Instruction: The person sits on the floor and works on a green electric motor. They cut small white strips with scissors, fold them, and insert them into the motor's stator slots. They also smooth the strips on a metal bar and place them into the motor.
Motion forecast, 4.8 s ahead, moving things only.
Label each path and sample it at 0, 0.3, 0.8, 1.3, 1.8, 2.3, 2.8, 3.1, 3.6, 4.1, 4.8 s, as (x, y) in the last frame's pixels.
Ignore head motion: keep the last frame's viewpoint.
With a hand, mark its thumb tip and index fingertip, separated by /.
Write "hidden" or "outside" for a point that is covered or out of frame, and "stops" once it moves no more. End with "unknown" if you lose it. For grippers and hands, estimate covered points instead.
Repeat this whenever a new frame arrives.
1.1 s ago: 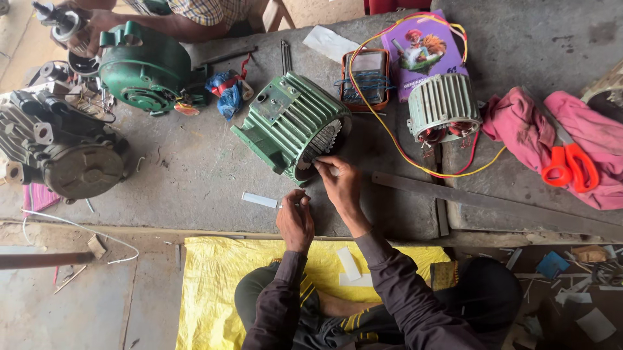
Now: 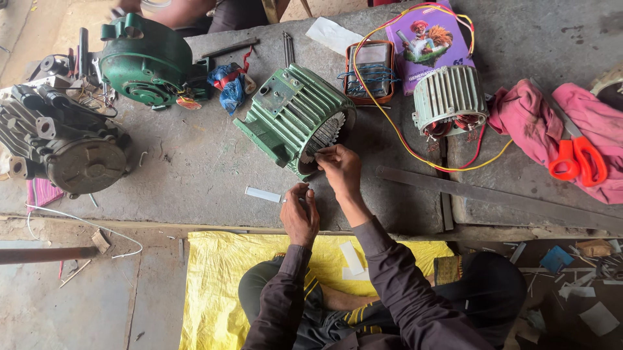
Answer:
right hand: (317, 155)/(319, 153) (317, 156)/(319, 155) (314, 162)/(321, 153) (310, 165)/(322, 148) (319, 163)/(325, 161) (317, 164)/(323, 161) (314, 165)/(325, 162) (318, 160)/(323, 162) stops

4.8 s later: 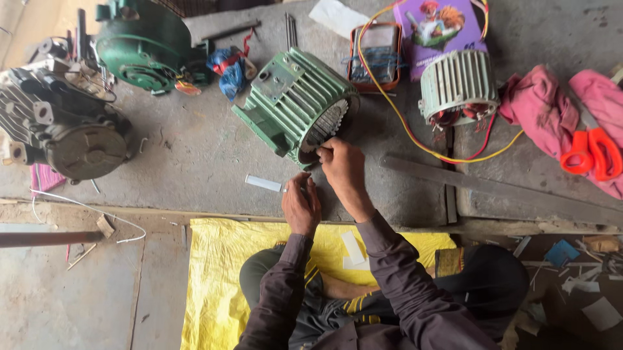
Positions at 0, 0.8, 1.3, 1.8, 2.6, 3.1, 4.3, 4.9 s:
left hand: (310, 179)/(306, 174) (309, 180)/(306, 176) (229, 149)/(240, 138) (235, 136)/(242, 127) (242, 137)/(247, 131) (238, 136)/(244, 131) (239, 136)/(246, 128) (234, 139)/(240, 129)
right hand: (319, 146)/(322, 147) (322, 152)/(325, 149) (319, 155)/(323, 151) (315, 154)/(321, 151) (313, 152)/(321, 150) (312, 150)/(324, 150) (310, 150)/(324, 149) (308, 154)/(320, 151)

